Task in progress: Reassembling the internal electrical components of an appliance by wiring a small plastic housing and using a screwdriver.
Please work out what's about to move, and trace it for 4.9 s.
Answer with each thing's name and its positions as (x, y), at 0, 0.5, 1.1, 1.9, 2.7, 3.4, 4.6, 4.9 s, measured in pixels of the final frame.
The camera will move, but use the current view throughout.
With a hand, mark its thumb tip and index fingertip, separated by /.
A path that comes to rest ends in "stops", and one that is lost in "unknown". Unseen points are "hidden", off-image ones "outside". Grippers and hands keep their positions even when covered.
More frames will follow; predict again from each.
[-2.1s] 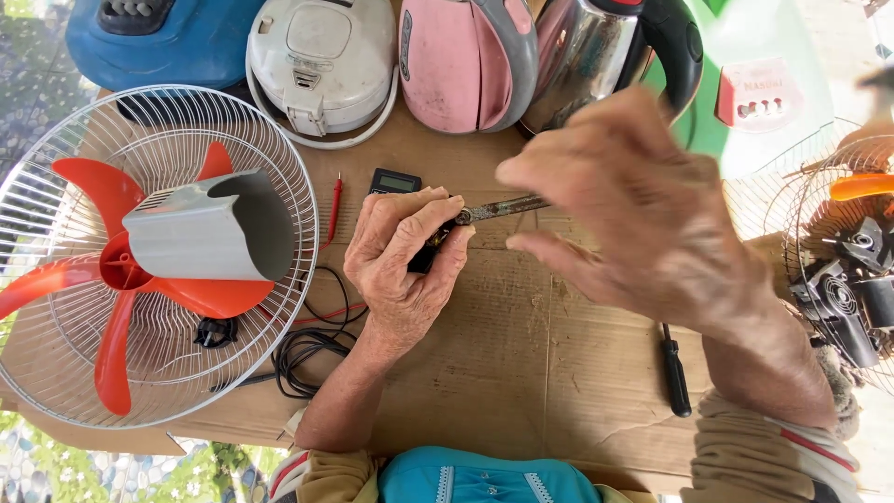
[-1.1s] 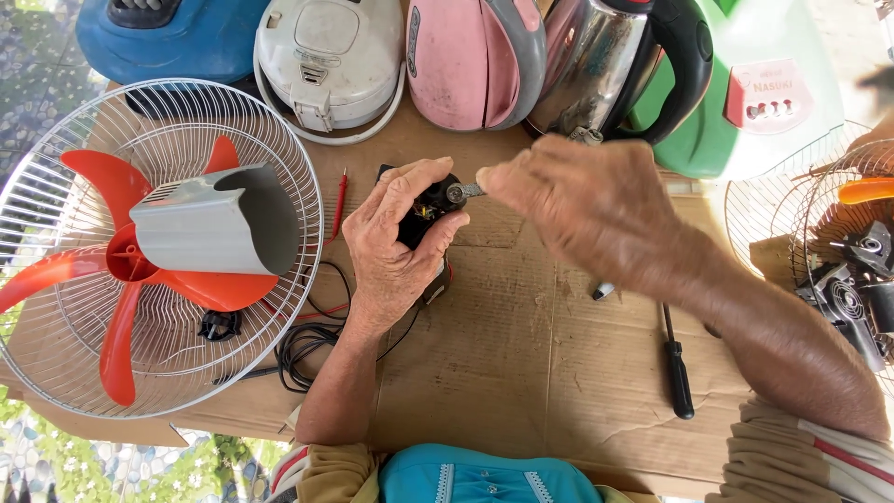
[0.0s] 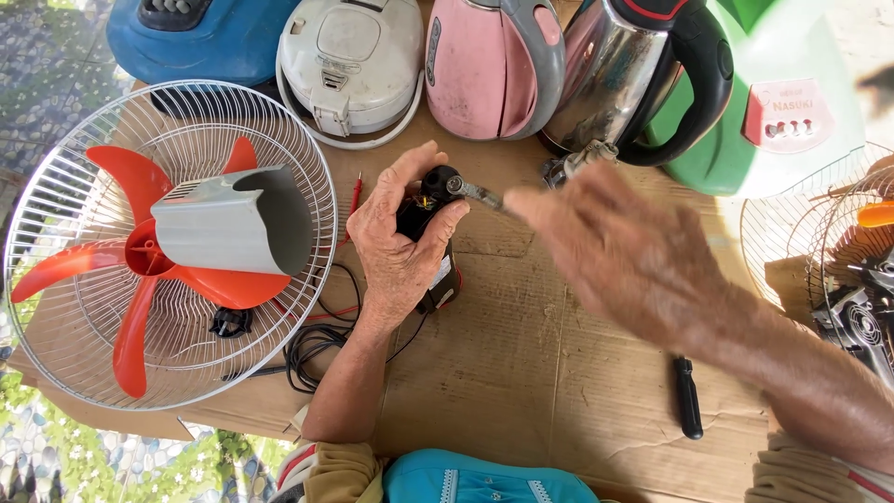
black plastic fan housing: (425, 218) (423, 220) (434, 217) (451, 270) (468, 271) (469, 270) (496, 244) (497, 245)
bent metal link arm: (483, 196) (481, 222) (488, 138) (513, 133) (549, 213) (534, 233) (567, 271) (568, 271)
clear tester screwdriver with brass cap: (614, 219) (565, 284) (565, 131) (622, 121) (658, 268) (604, 321) (672, 235) (673, 232)
left hand: (465, 199)/(431, 149) (458, 197)/(430, 156) (476, 203)/(448, 158) (475, 191)/(481, 131) (522, 211)/(513, 162) (529, 209)/(516, 153) (533, 229)/(533, 193) (535, 230)/(537, 193)
right hand: (573, 218)/(524, 199) (520, 272)/(505, 266) (502, 88)/(491, 76) (581, 99)/(578, 95) (566, 250)/(604, 235) (551, 281)/(550, 269) (658, 258)/(671, 227) (656, 251)/(662, 225)

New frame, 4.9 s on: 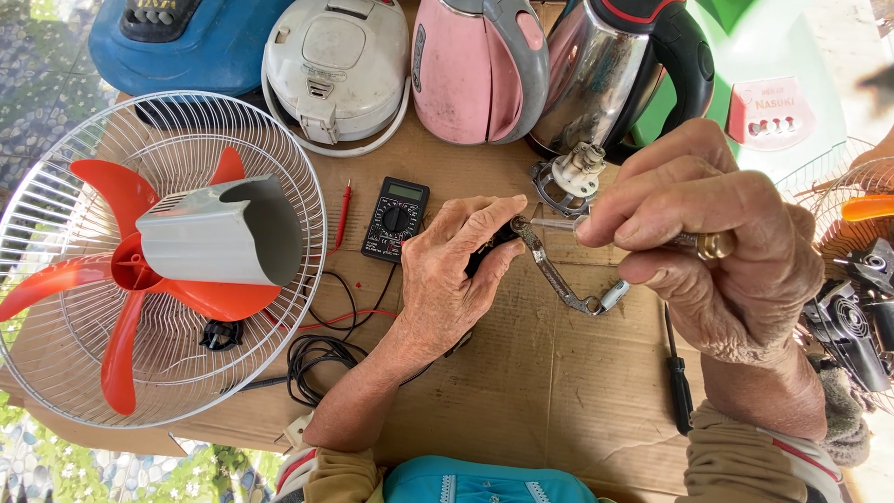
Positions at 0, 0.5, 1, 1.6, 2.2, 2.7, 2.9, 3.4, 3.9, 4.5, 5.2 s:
black plastic fan housing: (482, 251) (488, 253) (487, 250) (485, 246) (493, 250) (486, 251) (485, 248) (481, 246) (468, 244) (463, 261) (462, 257)
bent metal link arm: (553, 277) (557, 273) (558, 269) (554, 265) (568, 278) (561, 272) (560, 271) (553, 267) (524, 216) (526, 199) (545, 239)
clear tester screwdriver with brass cap: (650, 239) (600, 154) (576, 136) (559, 145) (539, 149) (557, 170) (554, 172) (572, 151) (558, 252) (558, 150) (625, 264)
left hand: (519, 236)/(520, 200) (527, 235)/(526, 199) (526, 233)/(522, 195) (523, 230)/(518, 190) (534, 239)/(522, 197) (530, 233)/(523, 193) (527, 229)/(522, 192) (522, 230)/(512, 193) (502, 216)/(496, 176) (514, 257)/(489, 183) (505, 242)/(475, 186)
right hand: (633, 259)/(638, 232) (587, 153)/(598, 90) (531, 139)/(559, 86) (526, 149)/(530, 112) (495, 142)/(504, 96) (545, 180)/(534, 139) (532, 192)/(533, 142) (560, 128)/(552, 122) (542, 256)/(533, 232) (533, 183)/(519, 167) (586, 278)/(593, 256)

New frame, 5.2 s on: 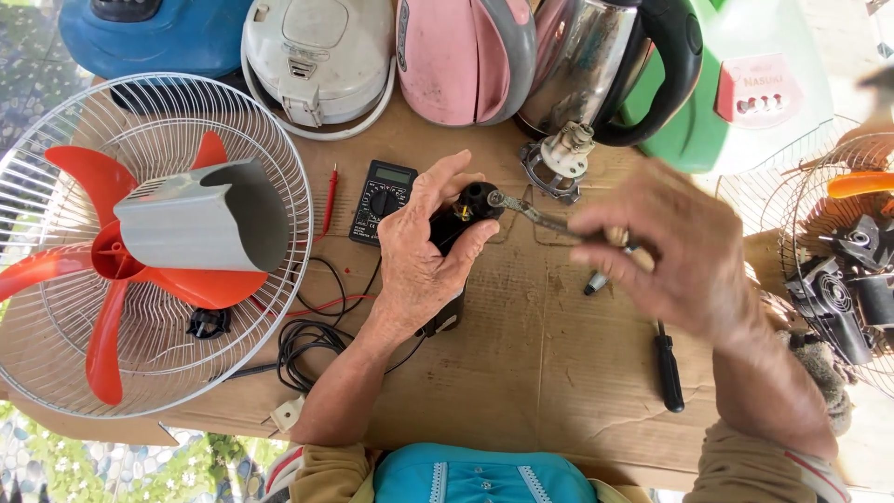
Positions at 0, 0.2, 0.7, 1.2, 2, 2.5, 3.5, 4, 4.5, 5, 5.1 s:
black plastic fan housing: (451, 235) (470, 228) (484, 244) (470, 232) (487, 246) (494, 252) (503, 230) (511, 267) (507, 228) (514, 257) (532, 247)
bent metal link arm: (535, 214) (519, 246) (555, 194) (538, 176) hidden hidden (586, 242) (595, 234) (603, 227) stops
clear tester screwdriver with brass cap: (615, 238) (619, 208) (630, 137) (612, 118) (455, 278) (526, 217) (670, 337) (507, 210) (696, 252) (626, 167) (537, 149)
left hand: (494, 219)/(463, 161) (500, 218)/(482, 162) (520, 241)/(502, 197) (509, 226)/(481, 184) (508, 241)/(512, 196) (518, 285)/(508, 228) (528, 251)/(505, 212) (544, 282)/(517, 238) (530, 247)/(508, 207) (541, 263)/(507, 220) (544, 265)/(527, 219)
right hand: (576, 252)/(583, 231) (539, 298)/(524, 303) (595, 150)/(592, 139) (573, 135)/(571, 113) (452, 292)/(437, 263) (491, 284)/(499, 259) (604, 310)/(609, 288) (471, 237)/(497, 223) (644, 262)/(632, 250) (488, 184)/(510, 190) (513, 167)/(548, 150)

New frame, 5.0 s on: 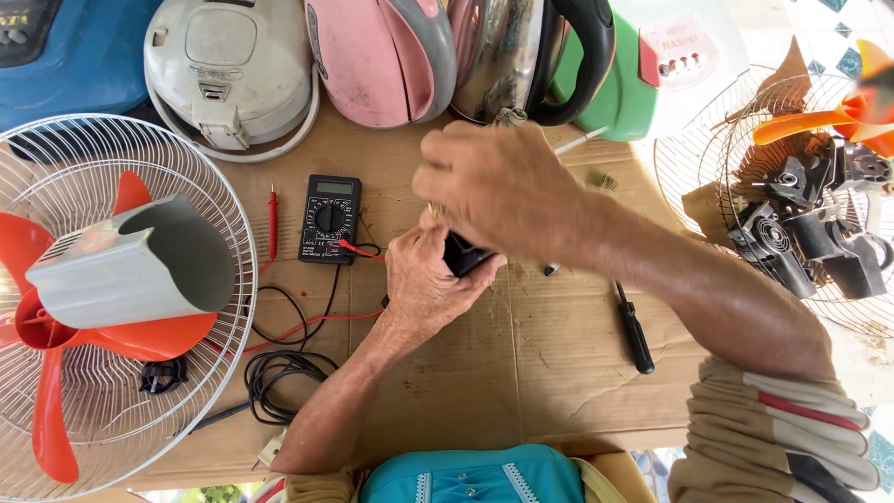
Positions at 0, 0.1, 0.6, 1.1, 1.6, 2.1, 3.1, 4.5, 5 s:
black plastic fan housing: (468, 254) (483, 242) (462, 220) (493, 244) (454, 227) (457, 218) (462, 223) (473, 234) (499, 257)
bent metal link arm: (549, 213) (550, 214) (552, 215) (559, 187) (559, 193) (559, 203) (561, 175) (572, 192) (548, 205)
clear tester screwdriver with brass cap: (559, 149) (472, 142) (642, 234) (594, 117) (502, 302) (668, 271) (585, 121) (649, 141) (518, 132)
left hand: (496, 255)/(454, 219) (497, 258)/(472, 216) (485, 235)/(451, 198) (505, 267)/(493, 223) (483, 231)/(472, 200) (482, 242)/(458, 196) (484, 242)/(457, 203) (494, 248)/(469, 212) (509, 272)/(499, 234)
right hand: (427, 187)/(451, 189) (452, 164)/(483, 141) (592, 259)/(586, 245) (561, 148)/(540, 148) (490, 264)/(465, 261) (646, 284)/(604, 252) (556, 132)/(550, 131) (588, 161)/(607, 175) (482, 165)/(499, 154)

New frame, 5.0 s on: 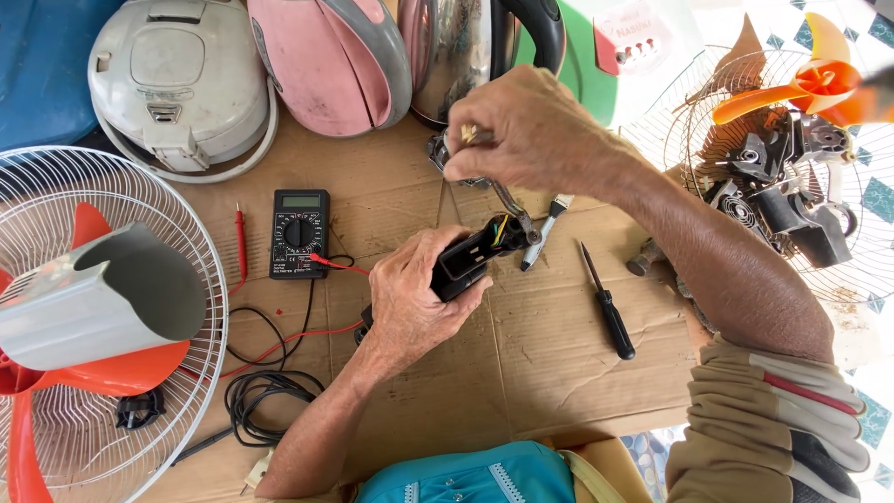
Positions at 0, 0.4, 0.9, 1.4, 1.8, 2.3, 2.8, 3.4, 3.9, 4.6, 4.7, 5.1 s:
black plastic fan housing: (468, 261) (455, 261) (443, 242) (449, 247) (454, 248) (442, 248) (446, 248) (459, 254) stops
bent metal link arm: (511, 205) (524, 218) (541, 236) (542, 203) (540, 199) (528, 190) (534, 193) (550, 205) (553, 211) stops
clear tester screwdriver with brass cap: (475, 136) (504, 303) (643, 279) (661, 179) (689, 254) (632, 242) (636, 236) (654, 214) (660, 210) (626, 194) (625, 192) (632, 219)
left hand: (480, 276)/(465, 239) (487, 271)/(477, 225) (464, 258)/(438, 216) (470, 266)/(447, 222) (473, 261)/(449, 225) (458, 254)/(435, 219) (461, 254)/(441, 224) (470, 260)/(458, 227) (474, 269)/(469, 227) stops
right hand: (442, 171)/(458, 159) (493, 265)/(462, 264) (585, 267)/(585, 268) (601, 176)/(604, 165) (706, 289)/(655, 236) (637, 270)/(615, 240) (641, 257)/(619, 232) (662, 215)/(649, 202) (646, 216)/(623, 223) (599, 204)/(582, 204) (600, 204)/(586, 204) (605, 235)/(587, 224)

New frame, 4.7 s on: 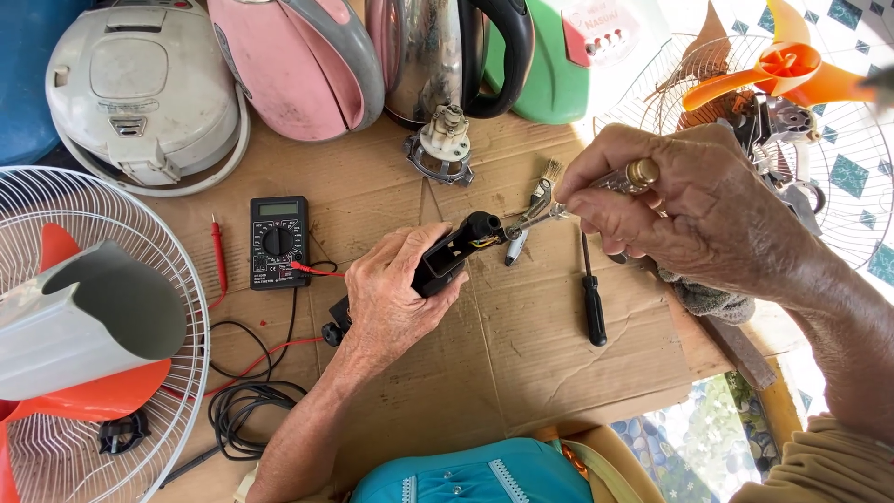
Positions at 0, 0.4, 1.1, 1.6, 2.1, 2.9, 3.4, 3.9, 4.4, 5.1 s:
black plastic fan housing: (446, 258) (446, 260) (443, 262) (431, 272) (431, 267) (426, 264) (419, 257) (417, 258) (433, 267) (398, 270)
bent metal link arm: (534, 210) (535, 211) (533, 211) (518, 207) (520, 205) (515, 209) (506, 198) (506, 199) (519, 215) hidden
clear tester screwdriver with brass cap: (598, 190) (609, 218) (611, 268) (588, 248) (550, 244) (641, 212) (635, 226) (587, 248) (573, 250) (573, 250)
black-handled screwdriver: (591, 293) (591, 293) (591, 293) (591, 293) (591, 293) (591, 293) (591, 293) (583, 328) (582, 296) (582, 296)
left hand: (454, 265)/(446, 231) (456, 266)/(449, 230) (455, 272)/(444, 232) (449, 272)/(425, 244) (446, 268)/(430, 239) (447, 268)/(425, 235) (439, 267)/(419, 223) (437, 266)/(417, 225) (448, 275)/(431, 235) (430, 263)/(422, 232)
right hand: (575, 202)/(562, 203) (582, 232)/(564, 222) (590, 267)/(574, 262) (600, 233)/(551, 222) (627, 229)/(569, 238) (646, 224)/(635, 194) (642, 243)/(638, 223) (558, 269)/(581, 253) (549, 177)/(534, 183) (428, 298)/(393, 318)

